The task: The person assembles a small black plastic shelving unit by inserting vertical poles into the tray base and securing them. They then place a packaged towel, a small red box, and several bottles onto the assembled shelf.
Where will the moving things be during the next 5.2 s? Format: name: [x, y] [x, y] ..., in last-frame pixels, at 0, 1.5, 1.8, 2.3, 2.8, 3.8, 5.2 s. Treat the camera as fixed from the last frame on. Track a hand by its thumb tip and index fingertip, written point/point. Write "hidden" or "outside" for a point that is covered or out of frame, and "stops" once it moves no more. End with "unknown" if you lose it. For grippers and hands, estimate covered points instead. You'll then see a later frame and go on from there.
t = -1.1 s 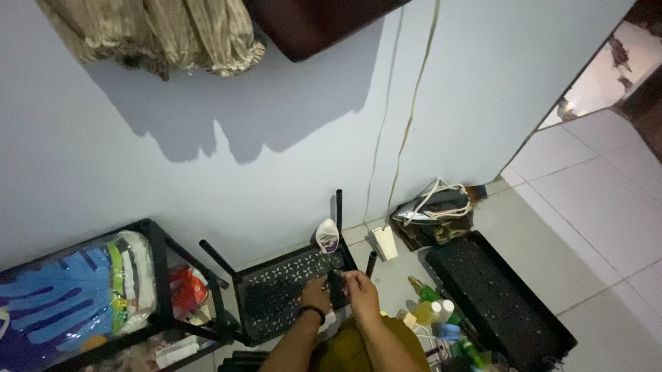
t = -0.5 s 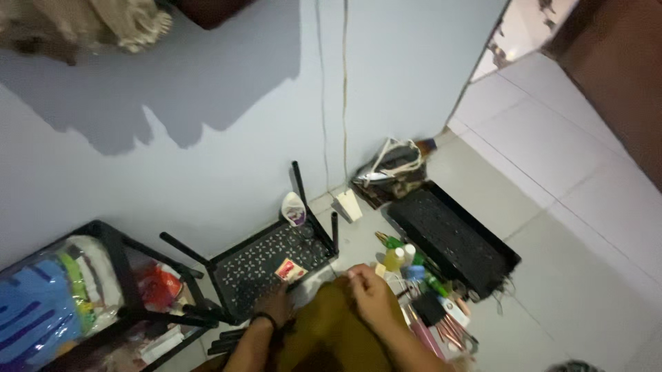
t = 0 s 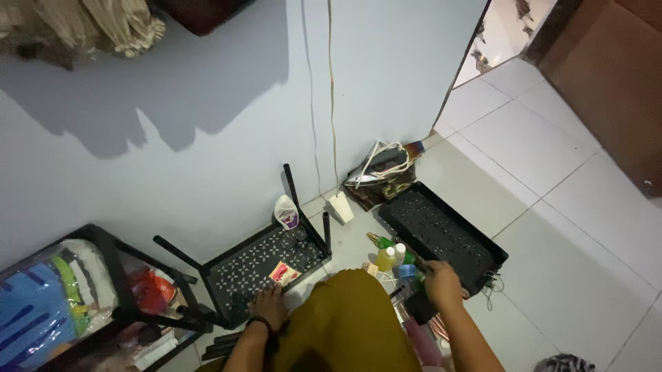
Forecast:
tall green bottle with gold cap: [385, 244] [385, 244] [405, 230] [328, 266] [259, 240] [267, 226] [271, 228]
left hand: [290, 310]/[278, 283] [289, 315]/[278, 286] [288, 284]/[286, 268] [306, 248]/[304, 238] [247, 236]/[241, 228] [270, 220]/[264, 213] [280, 299]/[278, 288]
right hand: [426, 271]/[424, 263] [410, 257]/[417, 251] [417, 254]/[427, 243] [350, 286]/[346, 271] [321, 251]/[322, 232] [322, 250]/[320, 234] [434, 287]/[430, 280]

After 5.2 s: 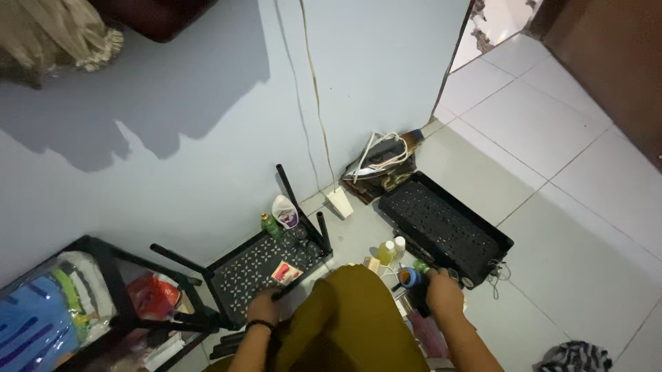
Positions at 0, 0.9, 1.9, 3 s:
small bottle with bright green cap: [422, 268] [347, 275] [252, 250] [262, 245]
left hand: [280, 298]/[277, 287] [336, 288]/[332, 261] [256, 247]/[248, 238] [279, 263]/[259, 253]
right hand: [433, 280]/[429, 273] [357, 285]/[357, 270] [311, 260]/[313, 239] [314, 255]/[315, 236]

